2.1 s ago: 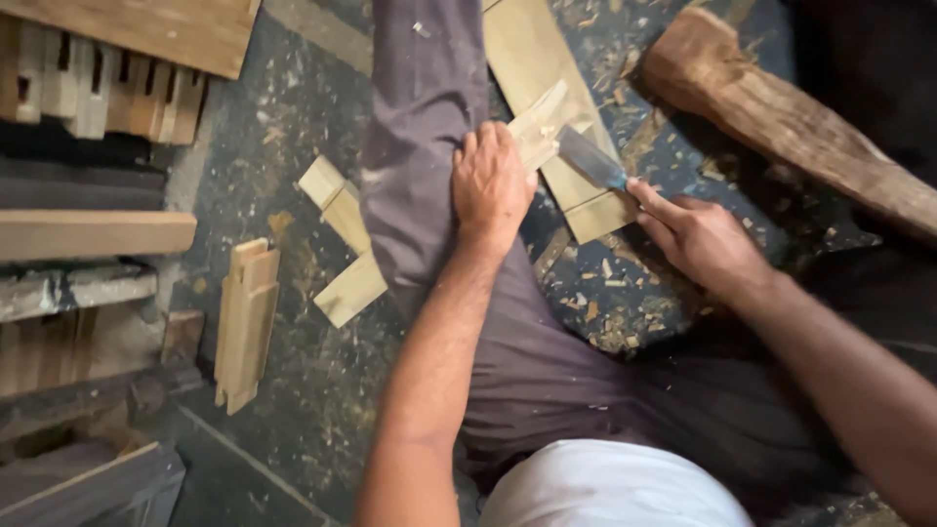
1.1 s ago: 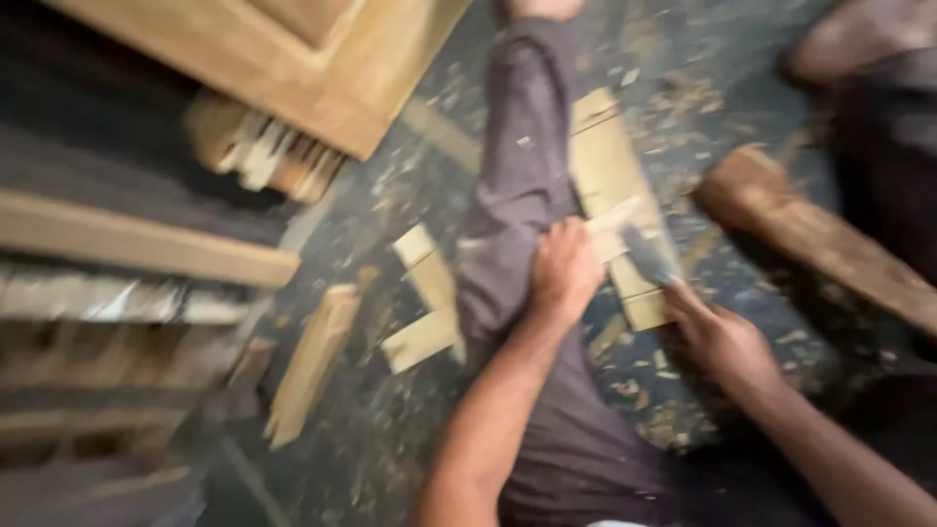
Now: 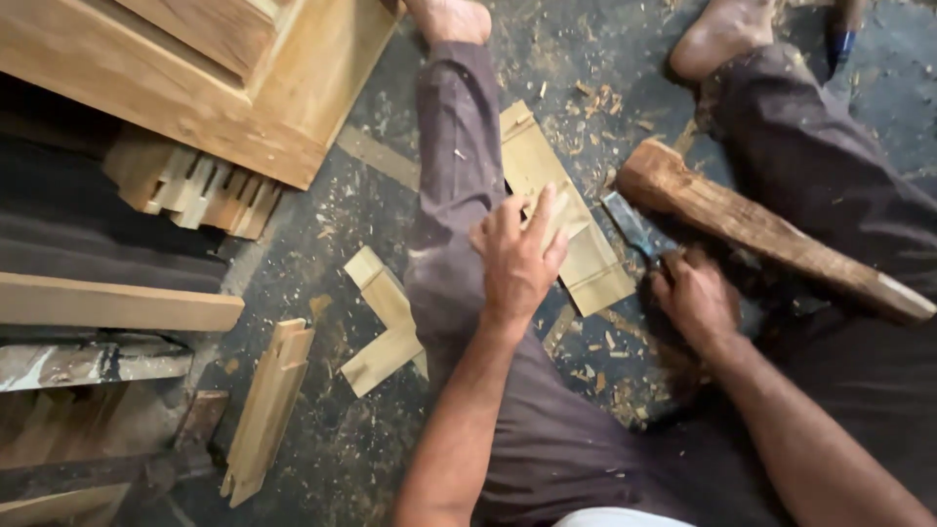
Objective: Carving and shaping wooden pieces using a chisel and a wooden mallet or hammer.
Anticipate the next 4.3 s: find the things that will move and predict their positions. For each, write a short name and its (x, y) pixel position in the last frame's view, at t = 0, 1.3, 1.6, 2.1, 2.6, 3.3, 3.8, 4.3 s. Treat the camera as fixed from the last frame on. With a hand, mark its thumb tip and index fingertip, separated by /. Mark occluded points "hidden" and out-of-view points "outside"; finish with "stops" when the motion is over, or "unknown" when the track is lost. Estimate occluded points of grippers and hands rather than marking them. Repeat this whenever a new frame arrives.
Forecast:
wood-handled chisel with blue collar: (649, 246) hidden hidden (648, 249) (669, 290) (686, 287) (641, 291) (556, 169)
flat wooden rail with tenon ends: (556, 222) (531, 255) (530, 264) (541, 268) (541, 268) (572, 245) (395, 360) (395, 360)
left hand: (565, 242)/(546, 191) (355, 355)/(368, 351) (333, 366)/(339, 347) (340, 357)/(330, 342) (620, 324)/(628, 270) (556, 270)/(551, 238) (678, 283)/(683, 253) (604, 171)/(587, 162)
right hand: (653, 279)/(666, 252) (585, 223)/(589, 208) (599, 236)/(596, 225) (661, 281)/(662, 254) (669, 295)/(652, 275) (686, 288)/(667, 274) (704, 283)/(689, 277) (793, 289)/(819, 229)

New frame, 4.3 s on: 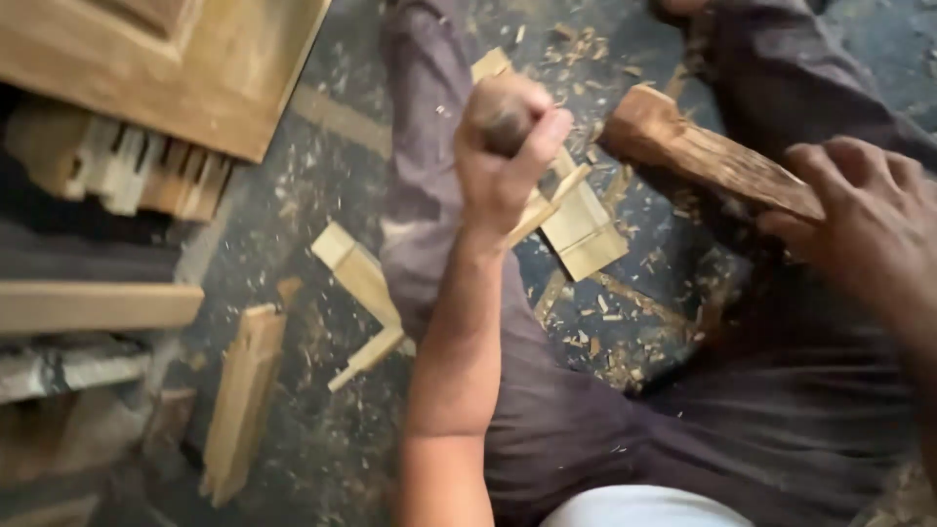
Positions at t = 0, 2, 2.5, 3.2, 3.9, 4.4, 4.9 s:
wood-handled chisel with blue collar: (507, 129) (572, 148) (565, 138) (570, 144) (574, 150) (555, 173) (540, 193)
club-shaped wooden mallet: (739, 168) (677, 127) (914, 213) (660, 146) (821, 180) (638, 170) (616, 149)
left hand: (558, 126)/(539, 118) (626, 150)/(592, 109) (617, 136)/(588, 138) (606, 171)/(579, 141) (620, 142)/(591, 144) (601, 179)/(589, 165) (586, 156)/(572, 147)
right hand: (770, 233)/(793, 167) (803, 269)/(799, 178) (854, 280)/(855, 272) (723, 292)/(749, 188) (781, 290)/(814, 218) (722, 289)/(731, 185) (702, 282)/(711, 178)

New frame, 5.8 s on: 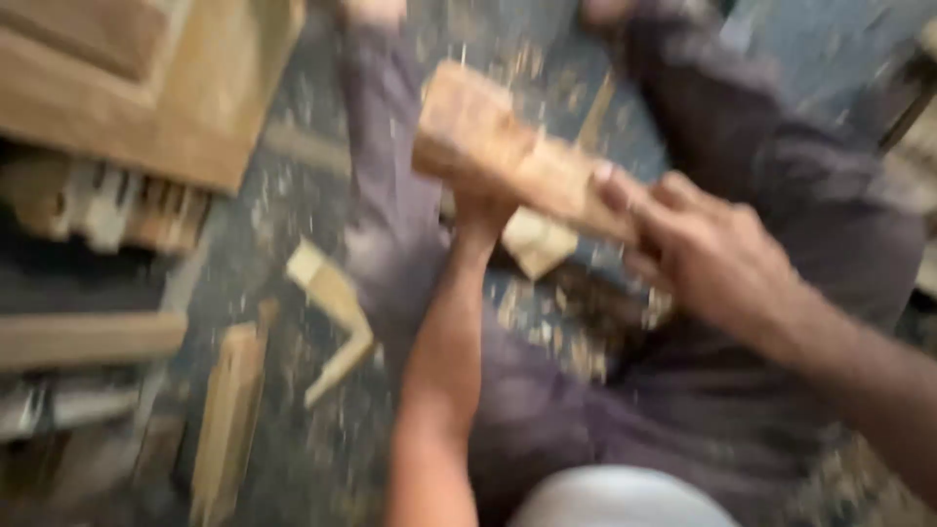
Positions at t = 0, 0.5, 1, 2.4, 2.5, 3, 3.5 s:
wood-handled chisel with blue collar: hidden hidden (474, 182) (537, 184) (518, 169) (468, 139) (509, 137)
club-shaped wooden mallet: (549, 173) (553, 140) (589, 151) (732, 191) (732, 191) (674, 167) (677, 165)
flat wooden rail with tenon ends: (341, 363) (341, 363) (341, 363) (347, 325) (340, 331) stops
left hand: (525, 151)/(501, 121) (518, 143)/(500, 124) (456, 142)/(442, 141) (512, 138)/(543, 145) (528, 145)/(533, 143) (507, 129)/(489, 134) (545, 138)/(524, 138)
right hand: (625, 261)/(609, 176) (625, 236)/(616, 153) (639, 244)/(634, 159) (559, 234)/(557, 224) (561, 238)/(556, 202) (692, 227)/(698, 163) (703, 221)/(704, 151)

